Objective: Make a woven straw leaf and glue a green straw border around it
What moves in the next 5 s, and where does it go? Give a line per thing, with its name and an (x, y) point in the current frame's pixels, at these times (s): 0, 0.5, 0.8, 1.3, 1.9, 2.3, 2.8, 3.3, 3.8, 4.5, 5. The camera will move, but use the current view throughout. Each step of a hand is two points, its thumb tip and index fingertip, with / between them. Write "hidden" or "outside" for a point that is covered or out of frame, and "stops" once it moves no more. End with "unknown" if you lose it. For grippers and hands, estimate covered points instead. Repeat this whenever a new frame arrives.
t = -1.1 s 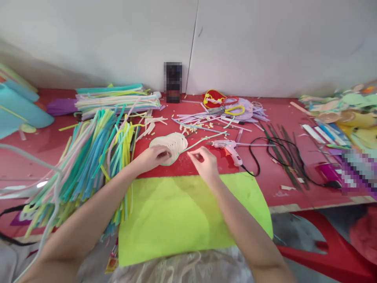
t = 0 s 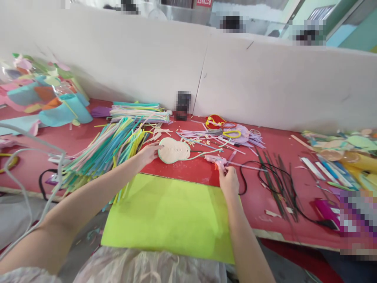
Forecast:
cream woven leaf: (173, 150) (172, 138) (169, 137) (174, 158) (171, 151) (168, 154) (171, 154) (173, 156) (170, 155) stops
pink hot glue gun: (219, 162) (236, 158) (240, 157) (238, 157) (236, 157) (234, 159) (229, 160) (223, 164) (215, 165) (202, 168) (202, 168)
pale green border straw: (201, 155) (202, 152) (195, 163) (191, 203) (188, 189) (194, 184) (195, 176) (184, 167) stops
left hand: (166, 147)/(163, 144) (163, 134)/(162, 128) (158, 130)/(161, 122) (171, 144)/(173, 145) (164, 145)/(166, 137) (161, 150)/(162, 142) (172, 162)/(177, 157) (172, 164)/(181, 156) (174, 166)/(180, 155) (171, 163)/(177, 164) (171, 163)/(176, 166)
right hand: (221, 167)/(224, 169) (236, 165)/(238, 167) (241, 165)/(243, 166) (239, 164)/(240, 166) (236, 165)/(240, 164) (231, 165)/(238, 164) (219, 167)/(232, 166) (213, 170)/(226, 171) (207, 172)/(219, 171) (197, 176)/(207, 172) (197, 176)/(206, 172)

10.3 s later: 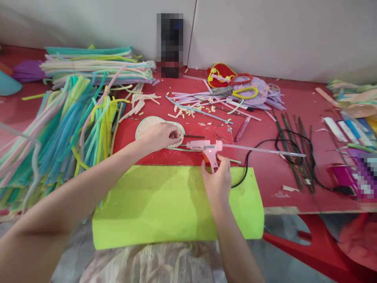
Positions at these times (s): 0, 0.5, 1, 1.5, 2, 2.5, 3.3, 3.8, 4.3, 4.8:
pink hot glue gun: (209, 148) (209, 147) (210, 147) (211, 146) (211, 144) (211, 143) (211, 142) (239, 129) (238, 114) (232, 114)
pale green border straw: (190, 150) (190, 150) (190, 150) (190, 150) (190, 150) (190, 150) (190, 150) (190, 150) (190, 150) (200, 157)
right hand: (205, 162)/(215, 156) (205, 162)/(215, 155) (206, 161)/(215, 155) (207, 159)/(215, 155) (208, 158)/(216, 153) (208, 157)/(215, 151) (208, 155)/(215, 150) (229, 138)/(242, 137) (233, 121)/(245, 118) (197, 149)/(195, 144)

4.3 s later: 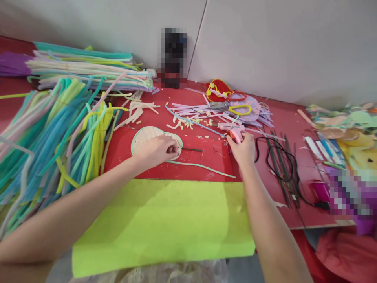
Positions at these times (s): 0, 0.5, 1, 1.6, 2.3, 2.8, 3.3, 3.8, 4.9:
pale green border straw: (200, 166) (194, 165) (192, 158) (191, 153) (191, 153) (190, 149) stops
left hand: (174, 152)/(174, 154) (174, 152)/(174, 153) (175, 152)/(175, 154) (175, 152)/(175, 154) (167, 157)/(174, 156) (169, 157)/(174, 156) (172, 157)/(175, 156) (171, 157)/(177, 156) (175, 157)/(178, 155)
right hand: (230, 137)/(240, 134) (196, 165)/(194, 160) (200, 157)/(193, 156) (198, 153)/(190, 153) (196, 152)/(191, 152) (195, 150)/(187, 150) (192, 148)/(186, 148) (191, 148)/(186, 148) (190, 149)/(187, 151)

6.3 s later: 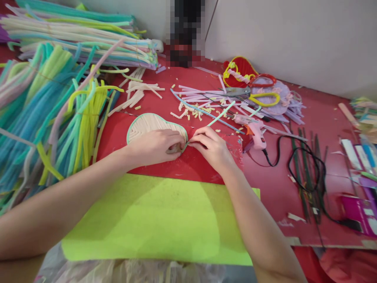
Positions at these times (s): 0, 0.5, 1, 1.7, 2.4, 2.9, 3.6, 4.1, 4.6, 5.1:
cream woven leaf: (157, 131) (157, 132) (157, 131) (157, 132) (156, 136) (154, 140) (154, 141) (155, 141) stops
left hand: (178, 151)/(180, 151) (181, 147)/(182, 148) (181, 148)/(184, 148) (179, 148)/(181, 148) (163, 159)/(172, 149) (160, 183)/(159, 163) (157, 171)/(157, 151) (159, 164)/(156, 143) (162, 161)/(158, 140) (165, 161)/(160, 139)

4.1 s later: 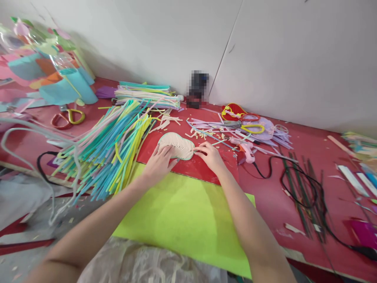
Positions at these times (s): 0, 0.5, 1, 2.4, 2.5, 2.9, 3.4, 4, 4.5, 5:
left hand: (177, 160)/(176, 149) (179, 160)/(177, 147) (180, 161)/(179, 147) (181, 160)/(181, 148) (181, 160)/(181, 148) (181, 161)/(182, 149) (184, 137)/(183, 137) (186, 142)/(182, 140) (183, 139)/(182, 139) (189, 144)/(185, 144)

